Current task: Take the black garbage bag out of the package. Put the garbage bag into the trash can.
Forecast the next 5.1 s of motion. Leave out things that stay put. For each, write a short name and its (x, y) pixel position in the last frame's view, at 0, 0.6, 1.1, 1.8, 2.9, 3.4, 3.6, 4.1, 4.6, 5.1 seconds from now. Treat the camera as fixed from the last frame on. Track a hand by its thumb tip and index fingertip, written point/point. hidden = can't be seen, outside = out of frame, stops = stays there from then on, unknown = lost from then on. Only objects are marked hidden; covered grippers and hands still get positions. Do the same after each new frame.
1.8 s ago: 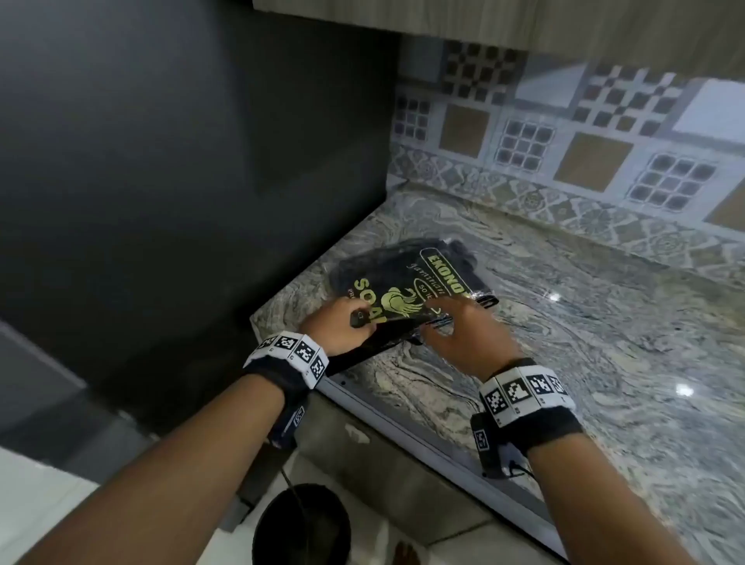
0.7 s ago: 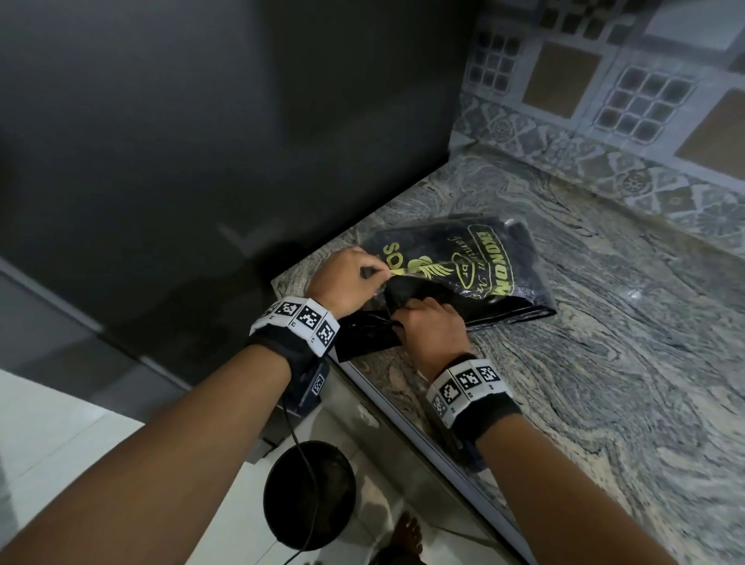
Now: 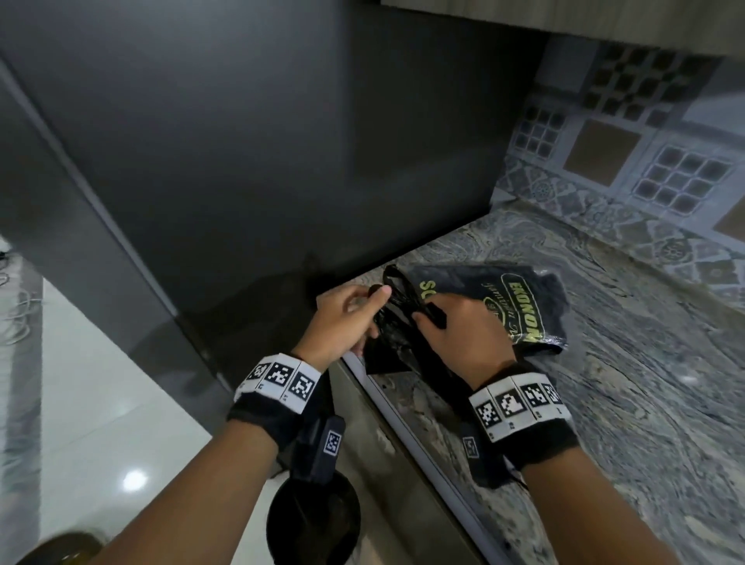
black garbage bag: (407, 326) (349, 436) (202, 492) (197, 529) (273, 526) (270, 508) (283, 510) (306, 516) (314, 523) (316, 525)
left hand: (389, 286)/(385, 298) (301, 321)/(315, 344) (37, 390)/(61, 396) (61, 489)/(72, 489) (179, 557)/(186, 547) (213, 534)/(219, 526) (227, 551)/(233, 544) (260, 537)/(245, 561) (268, 548)/outside (273, 550)/(270, 552)
right hand: (417, 312)/(423, 316) (314, 341)/(326, 314) (214, 345)/(239, 354) (241, 418)/(246, 411) (331, 449)/(321, 444) (301, 466)/(308, 459) (326, 474)/(331, 469) (338, 487)/(347, 482) (348, 499)/(345, 483) (350, 508)/(343, 493)

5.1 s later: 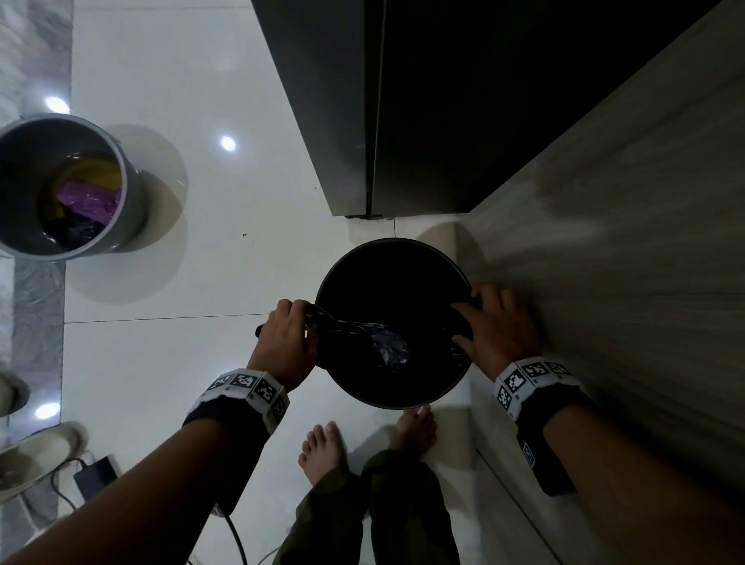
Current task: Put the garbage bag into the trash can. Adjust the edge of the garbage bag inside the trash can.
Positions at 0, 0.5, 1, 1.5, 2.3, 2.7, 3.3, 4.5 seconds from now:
black garbage bag: (392, 330) (394, 321) (390, 294) (392, 287) (398, 323) (398, 315) (394, 317) (397, 333)
left hand: (317, 325)/(312, 320) (296, 308)/(311, 310) (303, 281)/(298, 263) (316, 260)/(308, 241) (342, 327)/(327, 298) (325, 334)/(317, 306) (323, 348)/(338, 322) (337, 408)/(338, 402)
right hand: (457, 345)/(457, 316) (494, 296)/(482, 300) (459, 273)/(475, 245) (448, 264)/(467, 240) (468, 317)/(472, 316) (475, 334)/(486, 301) (446, 371)/(461, 348) (452, 405)/(451, 403)

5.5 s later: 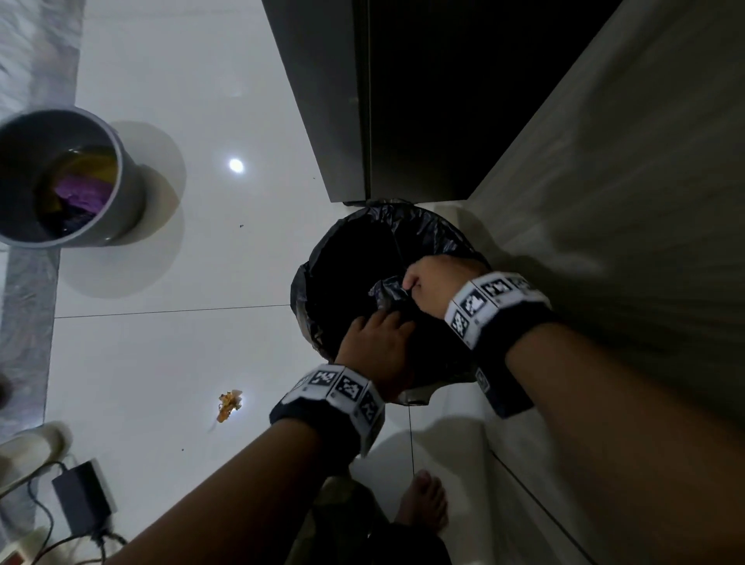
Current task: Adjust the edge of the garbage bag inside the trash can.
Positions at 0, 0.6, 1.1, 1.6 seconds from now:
black garbage bag: (384, 291) (392, 294) (406, 300) (403, 299)
left hand: (414, 353)/(414, 325) (368, 356)/(355, 352) (345, 282)/(325, 247) (337, 291)/(329, 266)
right hand: (415, 285)/(407, 289) (422, 322)/(422, 319) (475, 282)/(486, 249) (480, 296)/(484, 266)

